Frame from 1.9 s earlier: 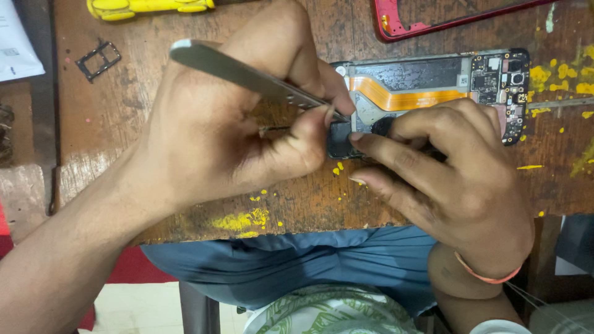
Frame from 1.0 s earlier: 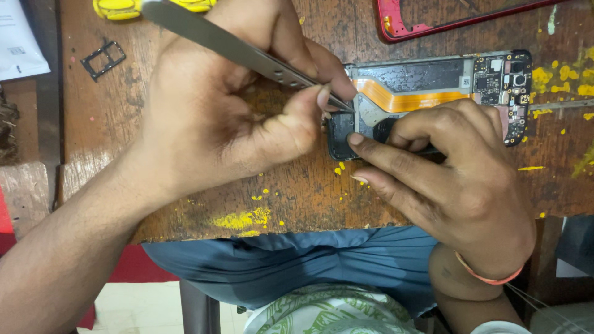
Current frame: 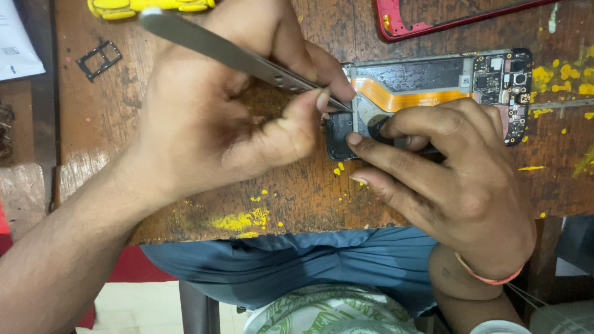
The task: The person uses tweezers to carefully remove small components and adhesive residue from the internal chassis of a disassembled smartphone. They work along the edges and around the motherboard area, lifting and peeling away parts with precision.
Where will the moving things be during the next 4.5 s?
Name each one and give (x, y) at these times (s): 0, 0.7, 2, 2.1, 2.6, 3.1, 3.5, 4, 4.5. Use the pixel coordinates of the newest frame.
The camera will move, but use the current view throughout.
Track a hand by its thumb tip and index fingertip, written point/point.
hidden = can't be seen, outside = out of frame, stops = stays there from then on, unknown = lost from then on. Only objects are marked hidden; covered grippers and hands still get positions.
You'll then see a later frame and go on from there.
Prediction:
metal tweezers: (245, 61) (252, 64) (259, 60) (257, 59) (251, 63) (262, 87) (298, 183) (281, 144) (282, 119)
left hand: (313, 97)/(286, 90) (318, 98)/(297, 88) (319, 93)/(297, 87) (318, 94)/(296, 88) (319, 95)/(297, 89) (331, 108)/(304, 101) (334, 159)/(316, 147) (330, 135)/(293, 130) (324, 135)/(307, 111)
right hand: (359, 185)/(358, 144) (358, 188)/(357, 143) (358, 184)/(361, 135) (360, 183)/(362, 136) (357, 184)/(360, 136) (357, 182)/(358, 135) (363, 178)/(366, 134) (361, 181)/(363, 131) (362, 183)/(366, 147)

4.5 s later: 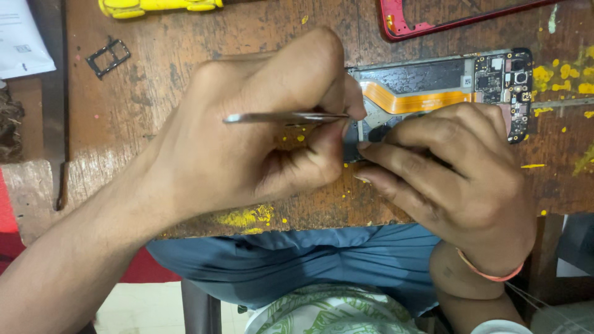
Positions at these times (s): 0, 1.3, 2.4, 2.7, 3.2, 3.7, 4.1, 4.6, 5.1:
metal tweezers: (288, 118) (291, 102) (306, 109) (308, 100) (299, 96) (297, 98) (297, 97) (320, 147) (306, 111)
opened smartphone chassis with orange flex cable: (432, 105) (426, 108) (419, 106) (418, 109) (415, 107) (416, 109) (414, 108) (413, 107) (410, 105)
left hand: (329, 135)/(314, 110) (324, 126)/(307, 106) (326, 139)/(310, 103) (326, 132)/(318, 104) (319, 131)/(301, 111) (318, 136)/(300, 117) (303, 134)/(299, 116) (321, 151)/(327, 124) (316, 139)/(298, 120)
right hand: (364, 183)/(369, 147) (367, 181)/(370, 152) (357, 178)/(365, 148) (360, 181)/(358, 150) (360, 184)/(353, 152) (359, 185)/(356, 154) (361, 186)/(358, 156) (366, 190)/(361, 161) (362, 193)/(358, 162)

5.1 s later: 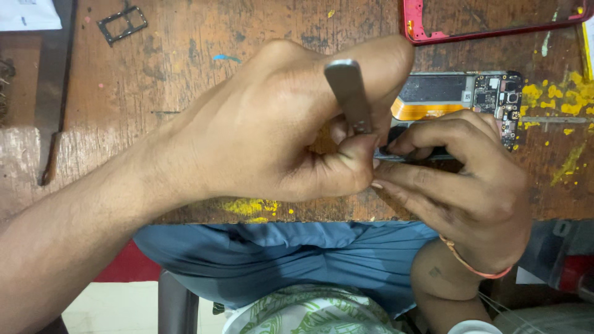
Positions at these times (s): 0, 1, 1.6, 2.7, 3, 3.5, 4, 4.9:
metal tweezers: (355, 108) (352, 92) (334, 59) (338, 125) (346, 139) (345, 139) (348, 139) (345, 135)
opened smartphone chassis with orange flex cable: (435, 115) (436, 117) (433, 119) (491, 104) (484, 114) (488, 116) (485, 118) (482, 116)
left hand: (359, 137)/(349, 115) (360, 128)/(360, 104) (346, 101)/(351, 81) (357, 148)/(421, 121) (379, 153)/(398, 137) (386, 149)/(383, 145) (391, 145)/(387, 144) (390, 143)/(390, 137)
right hand: (376, 196)/(378, 165) (378, 190)/(383, 153) (376, 190)/(377, 157) (450, 181)/(441, 162) (434, 179)/(432, 160) (416, 157)/(428, 146) (414, 163)/(431, 154) (428, 171)/(420, 150)

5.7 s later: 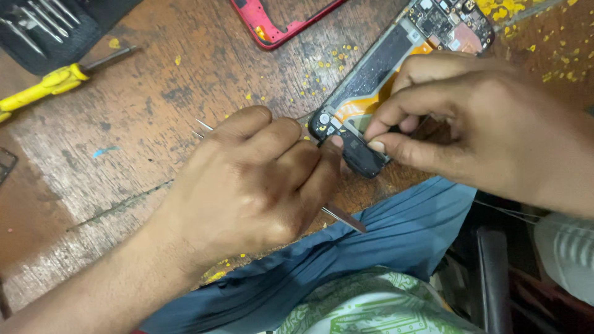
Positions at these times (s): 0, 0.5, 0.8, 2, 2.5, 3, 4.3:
metal tweezers: (280, 177) (283, 176) (284, 177) (263, 191) (267, 183) (268, 181) (275, 194)
opened smartphone chassis with orange flex cable: (402, 83) (405, 82) (403, 81) (372, 78) stops
left hand: (321, 168)/(328, 153) (318, 176)/(334, 149) (322, 172)/(334, 151) (304, 168)/(321, 155) (296, 184)/(327, 151) (297, 179)/(323, 155) (308, 191)/(318, 165)
right hand: (382, 153)/(378, 132) (390, 163)/(387, 140) (399, 160)/(391, 143) (354, 170)/(361, 142) (353, 156)/(358, 135) (361, 149)/(355, 132) (357, 159)/(355, 138)

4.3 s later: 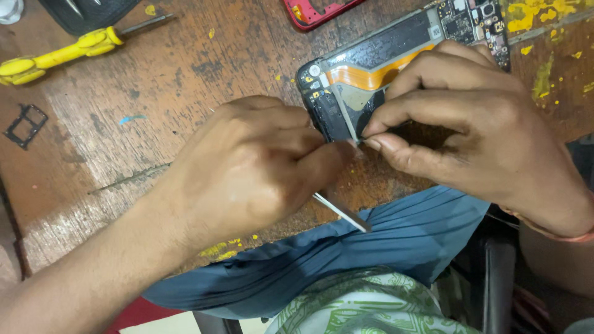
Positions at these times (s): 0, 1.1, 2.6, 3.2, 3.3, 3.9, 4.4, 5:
metal tweezers: (292, 178) (252, 199) (271, 218) (272, 223) (256, 214) (285, 239) (297, 228) (296, 226)
left hand: (326, 178)/(338, 153) (317, 175)/(316, 149) (307, 206)/(302, 176) (319, 197)/(310, 166) (308, 171)/(311, 154) (329, 193)/(314, 178) stops
right hand: (378, 153)/(379, 131) (366, 138)/(374, 119) (367, 138)/(371, 118) (368, 136)/(370, 113) (368, 139)/(369, 116) (385, 144)/(377, 117) (377, 134)/(379, 125) (375, 140)/(380, 131)

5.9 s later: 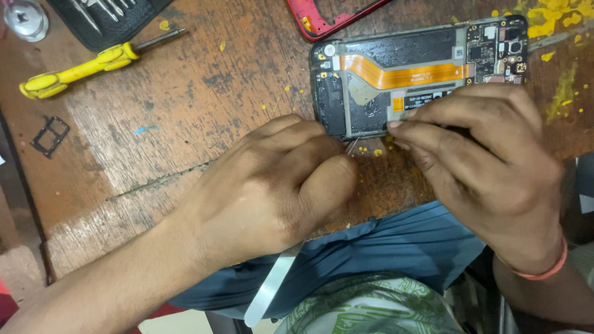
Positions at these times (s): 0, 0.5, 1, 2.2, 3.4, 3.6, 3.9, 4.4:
right hand: (402, 145)/(404, 128) (403, 146)/(401, 130) (404, 145)/(402, 132) (402, 143)/(381, 129) (391, 140)/(401, 128) (390, 143)/(404, 131) (388, 143)/(401, 131) (380, 139)/(403, 128)

